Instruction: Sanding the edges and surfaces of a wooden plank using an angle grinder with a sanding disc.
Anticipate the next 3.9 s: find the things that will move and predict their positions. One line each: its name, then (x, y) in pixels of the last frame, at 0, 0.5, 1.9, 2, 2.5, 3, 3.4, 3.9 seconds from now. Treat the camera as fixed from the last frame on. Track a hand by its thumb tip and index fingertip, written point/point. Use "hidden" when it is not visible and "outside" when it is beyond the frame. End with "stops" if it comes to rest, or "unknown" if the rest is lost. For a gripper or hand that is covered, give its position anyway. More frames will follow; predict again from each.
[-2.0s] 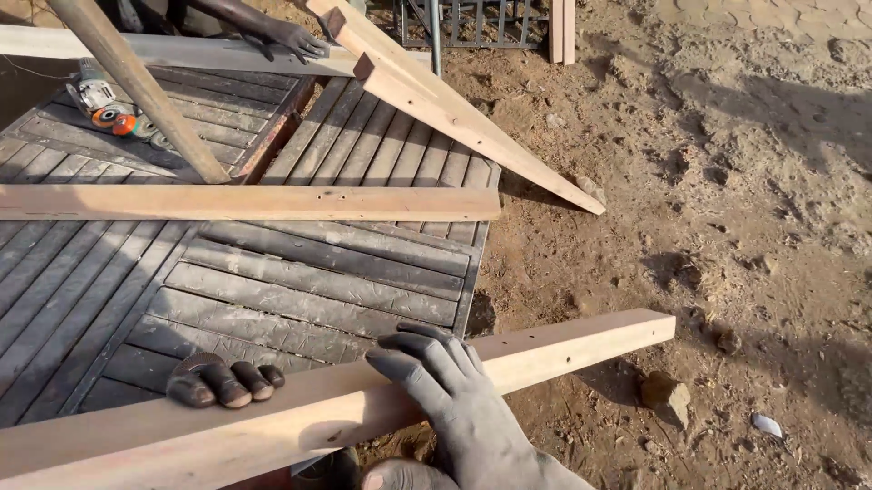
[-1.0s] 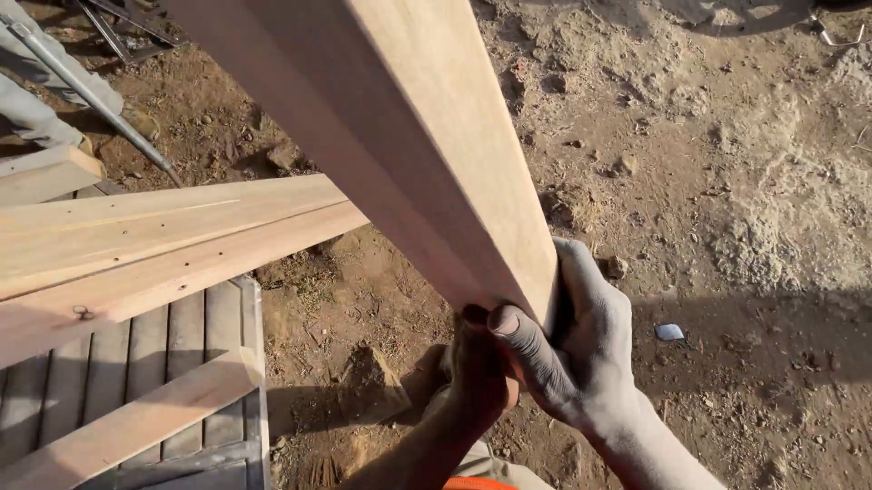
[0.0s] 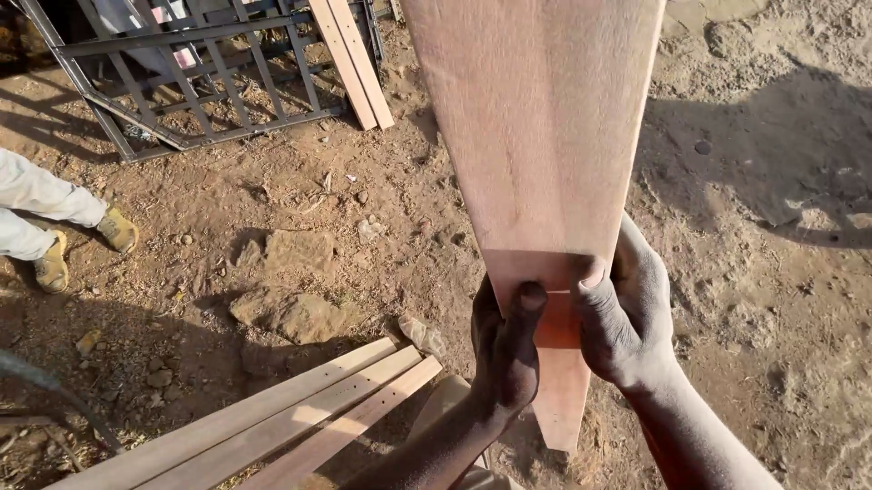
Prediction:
pale smooth wooden plank: (552, 225) outside outside outside outside outside outside outside
left hand: (535, 290)/(547, 266) outside outside outside outside outside outside outside
right hand: (589, 261)/(558, 220) outside outside outside outside outside outside outside

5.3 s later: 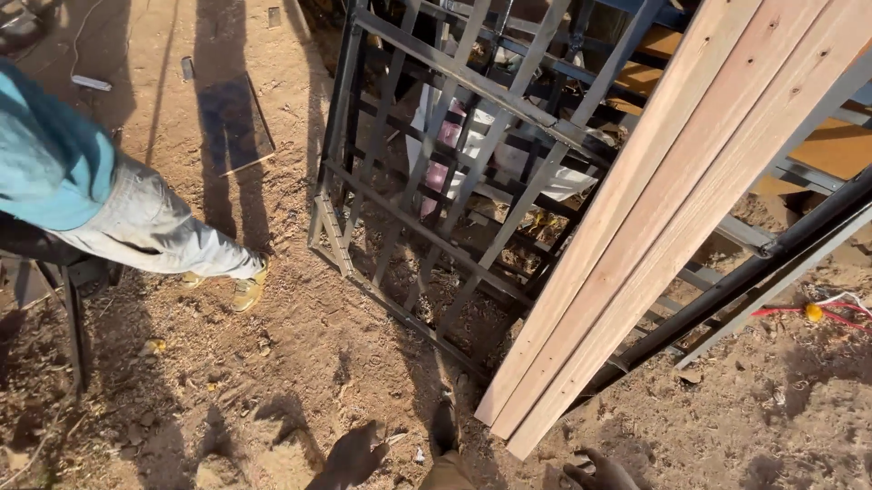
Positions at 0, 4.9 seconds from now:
left hand: (389, 448)/(386, 428) outside
right hand: (563, 466)/(573, 455) outside

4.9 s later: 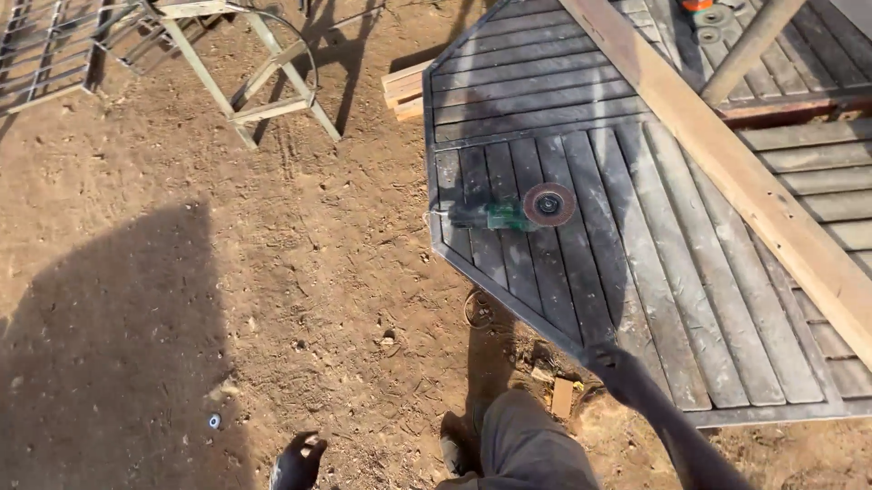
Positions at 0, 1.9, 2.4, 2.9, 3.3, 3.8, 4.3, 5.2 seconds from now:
pinkish wooden plank with holes: (729, 163) (700, 114) (655, 122) (612, 134) (611, 103) (603, 114) (573, 89) (556, 101)
right hand: (586, 362)/(587, 351) (700, 155)/(743, 129) (650, 174)/(688, 148) (606, 193)/(643, 178) (599, 194)/(639, 180) (592, 196)/(631, 178) (605, 159)/(632, 162) (489, 195)/(508, 224)

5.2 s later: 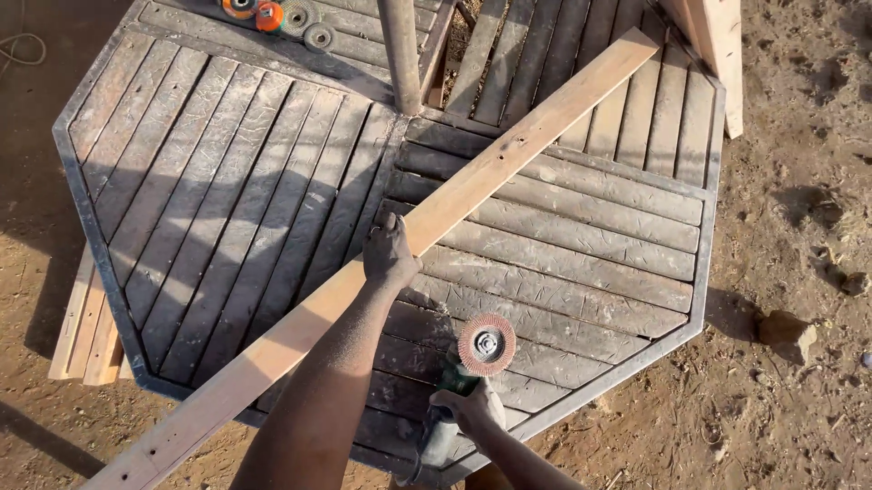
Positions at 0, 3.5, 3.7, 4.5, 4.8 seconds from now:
pinkish wooden plank with holes: (368, 272) (318, 356) stops
green angle grinder with sanding disc: (456, 385) (746, 390) (738, 405) (691, 484) (686, 475)
right hand: (434, 397)/(463, 376) (714, 386)/(698, 390) (725, 391)/(703, 388) (672, 427)/(656, 433) (664, 430)/(651, 431)

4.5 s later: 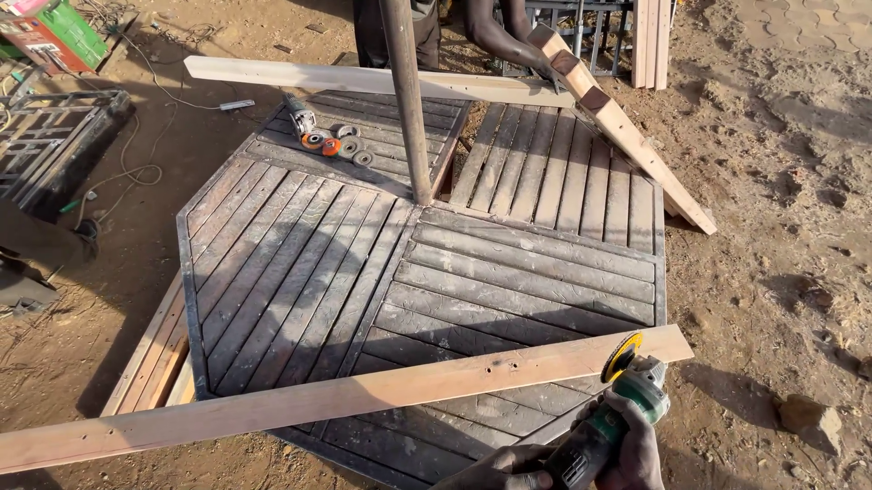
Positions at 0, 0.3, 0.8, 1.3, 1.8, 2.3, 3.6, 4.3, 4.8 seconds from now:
pinkish wooden plank with holes: (334, 397) (334, 397) (334, 397) (334, 397) (334, 397) (334, 397) (334, 397) (334, 397) (354, 406)
green angle grinder with sanding disc: (613, 419) (610, 415) (596, 381) (608, 385) (636, 385) (647, 410) (641, 401) (663, 405) (660, 424)
left hand: (549, 473)/(561, 459) (541, 475)/(525, 470) (553, 458)/(537, 460) (561, 456)/(549, 460) (565, 451)/(554, 461) (555, 459)/(544, 468) (550, 450)/(540, 457) (477, 391)/(456, 370) (470, 424)/(444, 360)
right hand: (608, 395)/(599, 404) (600, 394)/(593, 400) (573, 371)/(581, 374) (586, 375)/(593, 378) (607, 389)/(619, 384) (617, 413)/(628, 407) (614, 406)/(620, 406) (632, 408)/(644, 406) (632, 437)/(645, 425)

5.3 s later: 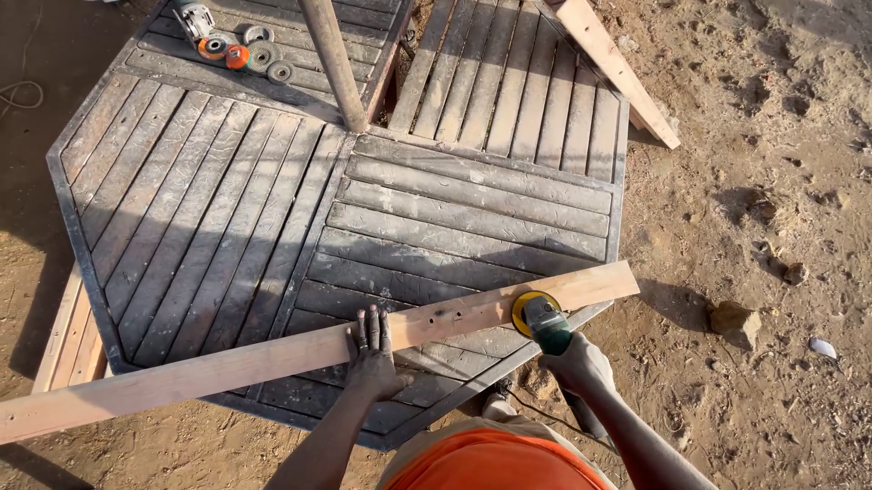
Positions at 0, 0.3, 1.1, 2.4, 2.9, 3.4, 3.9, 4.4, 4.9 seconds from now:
pinkish wooden plank with holes: (300, 353) (305, 352) (328, 346) (348, 337) (342, 341) (356, 334) (353, 336) (349, 338) (358, 332)
green angle grinder with sanding disc: (561, 350) (506, 354) (538, 339) (640, 304) (615, 302) (553, 345) (638, 327) (630, 333) (639, 327)
left hand: (411, 381)/(381, 311) (410, 377)/(379, 311) (417, 339)/(408, 310) (426, 333)/(409, 305) (417, 332)/(405, 309) (426, 332)/(408, 304) stops
right hand: (540, 365)/(563, 349) (506, 378)/(520, 353) (538, 355)/(552, 337) (625, 320)/(644, 315) (599, 321)/(618, 315) (560, 359)/(574, 343) (619, 345)/(640, 338) (611, 349)/(630, 341) (615, 341)/(636, 340)

